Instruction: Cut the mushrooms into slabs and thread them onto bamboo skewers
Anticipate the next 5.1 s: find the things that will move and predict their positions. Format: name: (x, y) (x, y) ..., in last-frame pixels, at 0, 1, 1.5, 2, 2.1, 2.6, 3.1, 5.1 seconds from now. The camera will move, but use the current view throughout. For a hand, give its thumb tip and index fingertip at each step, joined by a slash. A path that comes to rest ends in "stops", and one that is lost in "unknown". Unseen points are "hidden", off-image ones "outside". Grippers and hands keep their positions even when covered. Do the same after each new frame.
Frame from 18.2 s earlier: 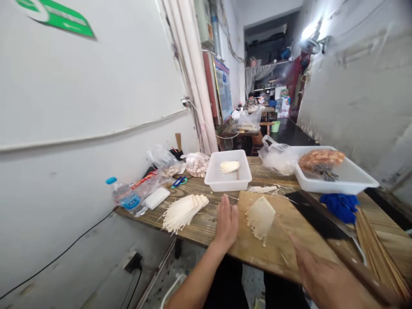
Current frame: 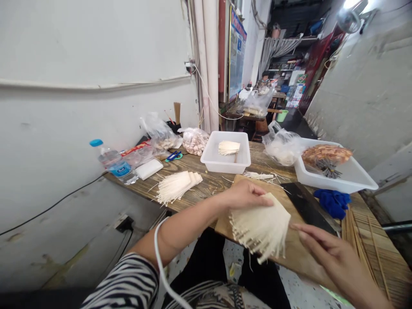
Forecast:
enoki mushroom slab: (263, 225) (258, 203) (257, 203) (259, 204) (267, 208) (263, 198) (277, 170) (250, 150)
bamboo skewer: (293, 227) (282, 243) (280, 238) (279, 234) (279, 233) (282, 221) (298, 195) (272, 163)
left hand: (276, 205)/(273, 207) (295, 232)/(278, 201) (295, 225)/(276, 200) (290, 218)/(273, 196) (274, 206)/(263, 188) (232, 197)/(231, 187) (245, 207)/(243, 196) (251, 201)/(249, 192)
right hand: (300, 235)/(292, 228) (287, 264)/(281, 246) unknown

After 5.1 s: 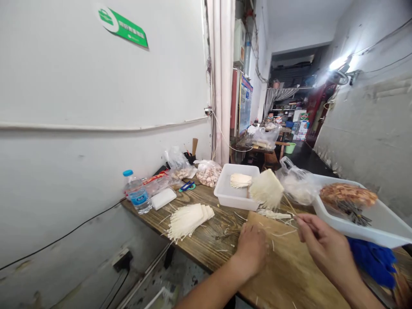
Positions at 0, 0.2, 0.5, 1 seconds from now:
enoki mushroom slab: (266, 189) (241, 178) (235, 169) (239, 179)
bamboo skewer: (290, 204) (256, 185) (244, 173) (249, 186)
left hand: (269, 246)/(266, 234) (244, 241)/(246, 234) (228, 238)/(231, 227) (223, 241)/(228, 229)
right hand: (298, 223)/(295, 220) (257, 191)/(258, 195) (240, 177)/(244, 178) (243, 185)/(247, 187)

